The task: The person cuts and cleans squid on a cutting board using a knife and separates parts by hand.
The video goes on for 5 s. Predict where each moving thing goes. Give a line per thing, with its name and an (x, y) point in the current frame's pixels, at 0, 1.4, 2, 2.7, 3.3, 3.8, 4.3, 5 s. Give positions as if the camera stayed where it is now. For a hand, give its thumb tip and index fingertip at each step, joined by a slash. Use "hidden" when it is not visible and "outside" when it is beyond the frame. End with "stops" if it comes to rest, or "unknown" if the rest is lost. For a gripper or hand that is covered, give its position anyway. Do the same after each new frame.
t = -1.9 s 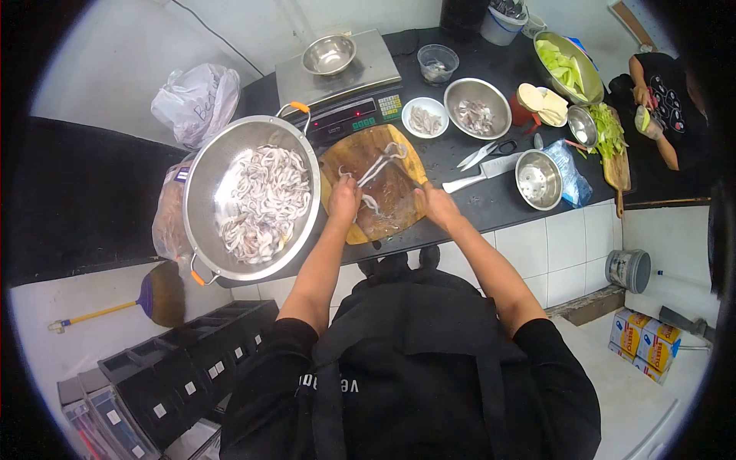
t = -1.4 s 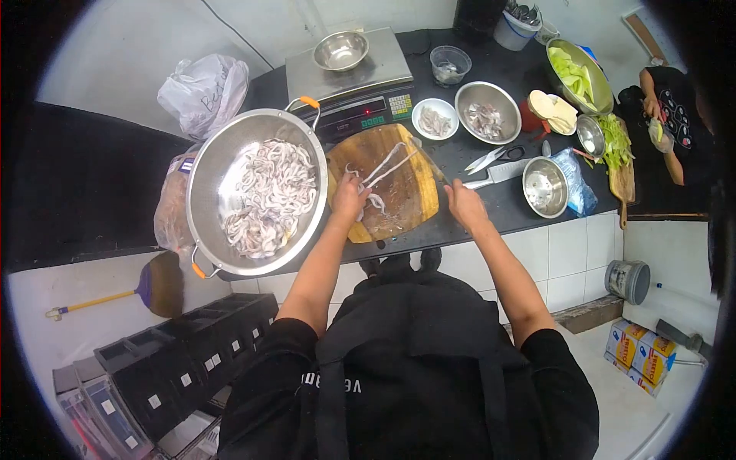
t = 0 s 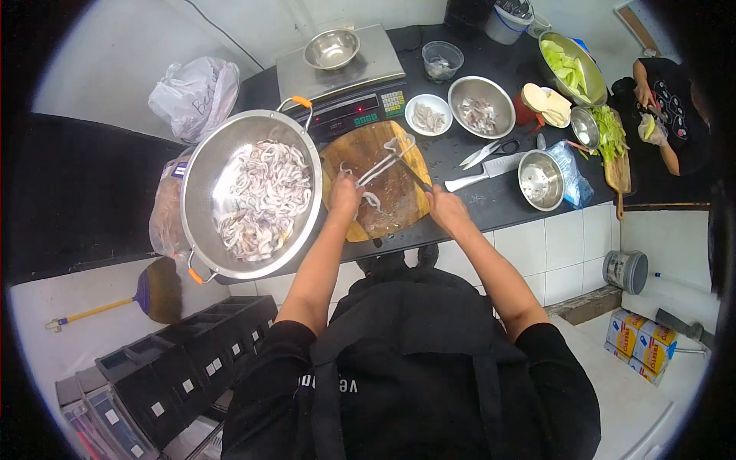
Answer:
dark-handled chef's knife: (416, 178) (392, 204) (401, 207) (409, 187) (413, 193) (435, 177) (423, 160) (430, 156)
long squid tentacles: (385, 160) (389, 158) (388, 158) (393, 153) (393, 152) (394, 149) stops
left hand: (362, 189)/(356, 180) (363, 190)/(357, 181) (360, 186)/(354, 178) (371, 178)/(371, 172) (367, 176)/(368, 173) (391, 168)/(387, 157) (385, 164)/(383, 161) (381, 165)/(378, 165)
right hand: (429, 194)/(436, 195) (405, 217)/(413, 217) (420, 222)/(429, 220) (422, 203)/(430, 204) (425, 209)/(434, 207) (450, 200)/(459, 204) (437, 177)/(447, 180) (443, 173)/(453, 176)

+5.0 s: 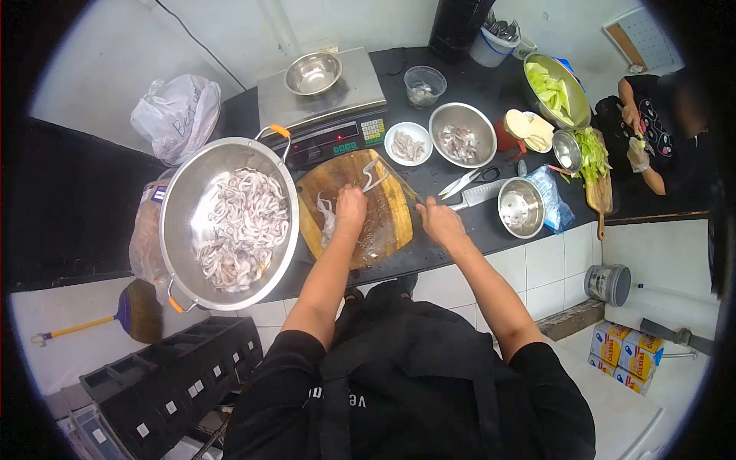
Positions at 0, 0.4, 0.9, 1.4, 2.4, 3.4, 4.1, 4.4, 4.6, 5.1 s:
dark-handled chef's knife: (408, 189) (403, 195) (394, 203) (395, 205) (408, 185) (377, 229) (435, 165) (414, 196) (402, 225) (433, 185)
squid head with arms: (327, 220) (327, 220) (327, 220) (327, 220) (327, 220) (348, 217) (329, 224) stops
long squid tentacles: (373, 175) (371, 179) (367, 181) (372, 174) (408, 146) stops
short squid tentacle piece: hidden hidden hidden hidden (347, 198) hidden (384, 160) (364, 210) (364, 211) (404, 152)
left hand: (359, 195)/(356, 195) (359, 198)/(355, 199) (352, 205)/(347, 207) (362, 194)/(358, 190) (343, 188)/(344, 192) (344, 210)/(337, 197) (385, 164)/(385, 159) (352, 216)/(351, 212) (354, 216)/(352, 213) (398, 162)/(399, 150)
right hand: (421, 206)/(432, 209) (417, 213)/(428, 213) (410, 220)/(421, 219) (409, 221)/(418, 218) (414, 197)/(424, 196) (387, 236)/(393, 244) (445, 183)/(455, 186) (428, 209)/(438, 211) (421, 240)/(429, 249) (446, 200)/(450, 206)

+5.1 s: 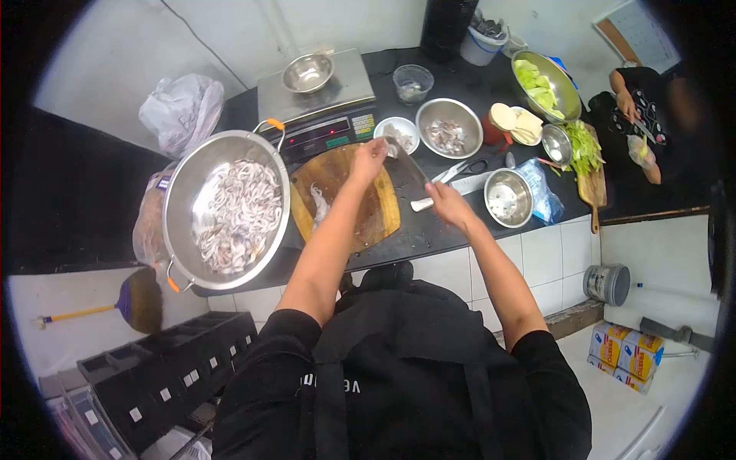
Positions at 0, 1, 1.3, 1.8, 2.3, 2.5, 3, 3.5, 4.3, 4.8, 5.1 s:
dark-handled chef's knife: (416, 172) (395, 205) (413, 200) (409, 199) (372, 198) (364, 203) (358, 205) (351, 214) (374, 209) (379, 182) (363, 174)
squid head with arms: (319, 205) (327, 203) (343, 188) (341, 168) (347, 194) (342, 197) (342, 194) (339, 194) (340, 193) (340, 200) (339, 209)
left hand: (384, 152)/(385, 142) (327, 212)/(318, 209) (340, 178)/(348, 183) (345, 180)/(341, 172) (340, 210)/(333, 194) (333, 212)/(329, 200) (339, 206)/(335, 197) (336, 206)/(333, 200) (338, 204)/(333, 197) (333, 208)/(331, 205) (335, 209)/(334, 209)
right hand: (428, 185)/(434, 193) (416, 223)/(427, 226) (430, 220)/(439, 226) (424, 219)/(432, 226) (388, 216)/(398, 217) (380, 221)/(389, 221) (372, 223)/(382, 222) (362, 231)/(373, 229) (379, 227)/(390, 226) (392, 216)/(391, 201) (362, 200)/(359, 195)

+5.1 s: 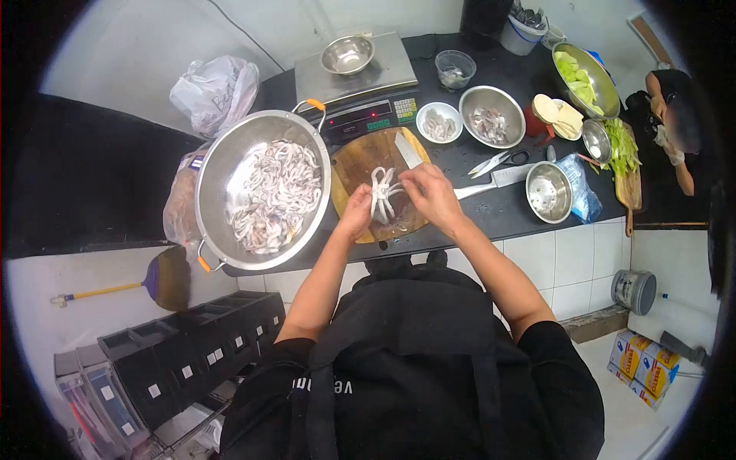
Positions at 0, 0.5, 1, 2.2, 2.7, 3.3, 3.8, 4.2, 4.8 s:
squid head with arms: (382, 192) (382, 195) (391, 196) (383, 206) (388, 212) (388, 208) (388, 203) (387, 199) (394, 205)
left hand: (377, 193)/(376, 192) (379, 181)/(388, 184) (388, 192)/(396, 188) (387, 187)/(399, 193) (391, 195)/(401, 202) (394, 194)/(406, 197) (390, 191)/(402, 195) (390, 187)/(401, 190) (398, 190)/(409, 194)
right hand: (407, 185)/(404, 180) (398, 187)/(399, 181) (405, 186)/(406, 181) (405, 207)/(398, 195) (409, 208)/(406, 201) (414, 211)/(406, 200) (415, 201)/(410, 194) (415, 203)/(409, 192) (420, 205)/(413, 196)

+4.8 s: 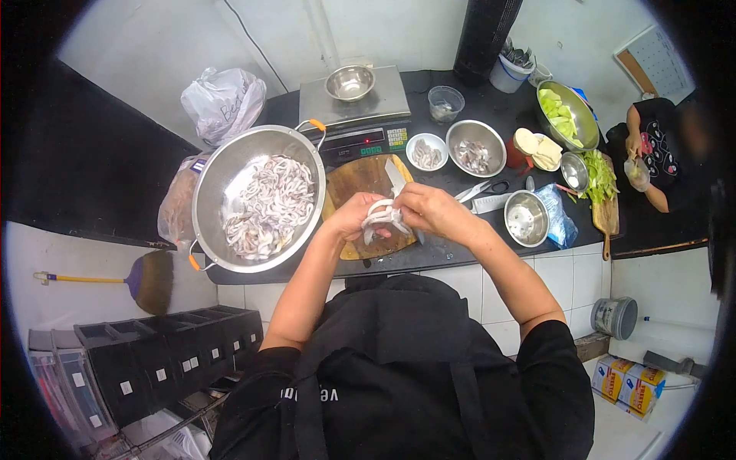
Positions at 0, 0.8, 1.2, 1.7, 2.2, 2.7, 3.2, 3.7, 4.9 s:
squid head with arms: (383, 215) (386, 206) (386, 209) (395, 205) (399, 198) (401, 200) (398, 194) (380, 195) (397, 202)
left hand: (388, 203)/(397, 208) (392, 195)/(400, 203) (392, 201)/(401, 203) (397, 199)/(409, 198) (394, 194)/(402, 191) (397, 196)/(404, 192) (395, 199)/(398, 188) (383, 210)/(382, 192) (397, 211)/(397, 202)
right hand: (407, 215)/(401, 207) (403, 216)/(408, 206) (402, 217)/(407, 208) (416, 212)/(417, 200) (506, 199)/(510, 192) (532, 202)/(532, 201) (418, 201)/(418, 193) (396, 200)/(397, 192) (412, 205)/(413, 196)

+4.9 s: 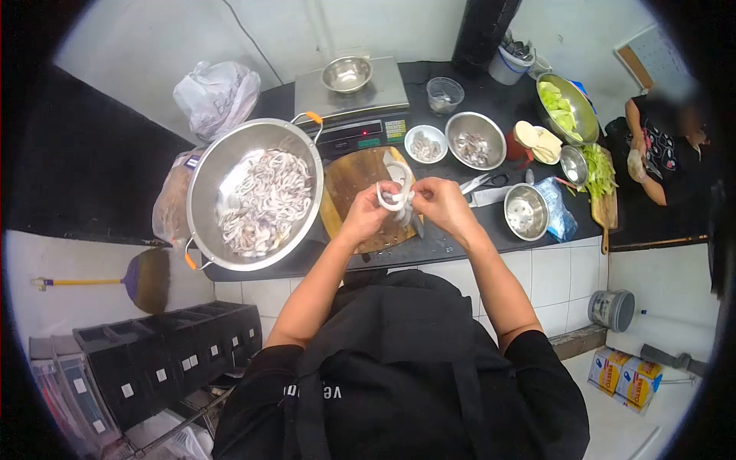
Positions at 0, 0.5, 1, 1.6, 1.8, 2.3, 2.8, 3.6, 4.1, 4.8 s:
dark-handled chef's knife: (401, 187) (401, 187) (401, 187) (401, 187) (401, 187) (406, 186) (394, 200) (381, 211) (382, 218) (383, 217)
squid head with arms: (398, 197) (404, 194) (394, 201) (365, 209) (361, 211) (375, 182) (371, 200) (377, 195) stops
left hand: (398, 206)/(398, 197) (396, 204)/(398, 189) (389, 198)/(392, 185) (363, 208)/(363, 205) (359, 209)/(357, 207) (374, 189)/(371, 180) (369, 212)/(359, 194) (366, 207)/(362, 200) stops
right hand: (414, 200)/(414, 191) (425, 197)/(416, 192) (445, 194)/(442, 194) (535, 209)/(533, 206) (539, 203)/(542, 206) (412, 211)/(414, 201) (405, 221)/(413, 221) (394, 232)/(402, 232) (397, 239)/(399, 237) (397, 240)/(398, 236)

